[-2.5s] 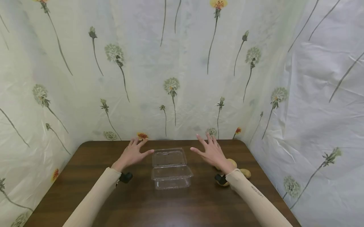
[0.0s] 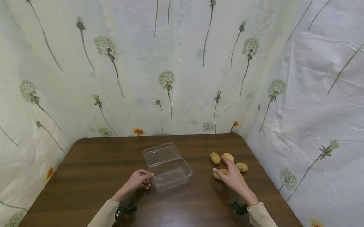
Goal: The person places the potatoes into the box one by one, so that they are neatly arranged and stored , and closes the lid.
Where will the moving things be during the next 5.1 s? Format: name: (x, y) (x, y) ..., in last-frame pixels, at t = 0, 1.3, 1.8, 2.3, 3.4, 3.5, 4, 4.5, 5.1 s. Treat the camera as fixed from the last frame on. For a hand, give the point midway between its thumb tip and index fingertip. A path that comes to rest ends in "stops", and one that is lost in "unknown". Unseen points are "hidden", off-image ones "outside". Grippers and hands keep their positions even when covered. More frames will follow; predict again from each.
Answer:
right hand: (223, 160) (226, 164) (226, 167) (225, 171) (225, 175) (224, 175) (224, 176) (223, 175) (223, 173)

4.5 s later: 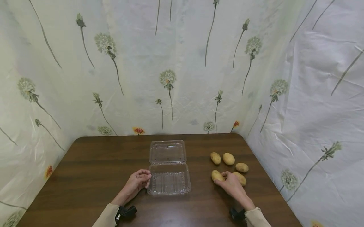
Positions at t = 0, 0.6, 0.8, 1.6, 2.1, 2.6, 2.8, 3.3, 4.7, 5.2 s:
yellow oval potato: (218, 177) (218, 176) (218, 174) (214, 169) (207, 163) (195, 156) (191, 155) (185, 154) (163, 161) (159, 169)
right hand: (224, 176) (224, 174) (223, 172) (220, 166) (214, 161) (202, 155) (198, 153) (191, 152) (171, 161) (167, 168)

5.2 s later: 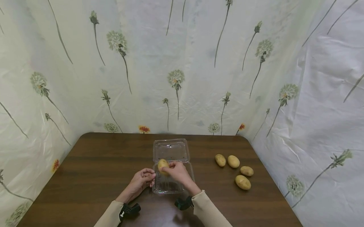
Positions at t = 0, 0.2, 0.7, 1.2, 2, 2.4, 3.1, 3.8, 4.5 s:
yellow oval potato: (164, 167) (164, 168) (162, 170) (161, 171) (162, 174) stops
right hand: (172, 167) (172, 168) (170, 170) (169, 170) (169, 173) (170, 175) (170, 172) (172, 168) (184, 164)

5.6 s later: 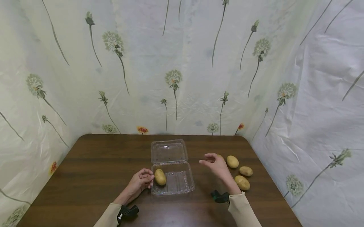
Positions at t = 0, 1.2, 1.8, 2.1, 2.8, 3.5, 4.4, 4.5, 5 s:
right hand: (209, 156) (224, 153) (225, 155) (225, 155) (226, 154) (225, 157) stops

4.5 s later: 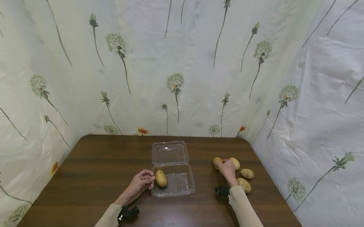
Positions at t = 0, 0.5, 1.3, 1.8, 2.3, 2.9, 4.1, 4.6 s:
brownish oval potato: (218, 163) (218, 163) (218, 163) (218, 162) (215, 160) (212, 158) (200, 156) (194, 157)
right hand: (223, 161) (224, 160) (224, 161) (224, 159) (222, 157) (218, 155) (208, 153) (202, 155)

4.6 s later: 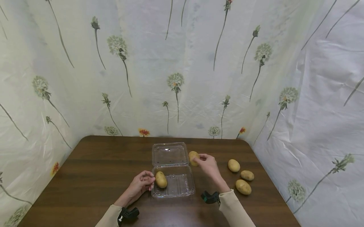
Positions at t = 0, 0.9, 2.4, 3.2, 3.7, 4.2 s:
brownish oval potato: (194, 158) (181, 163) (173, 172) (171, 174) stops
right hand: (202, 156) (189, 160) (181, 169) (179, 172) stops

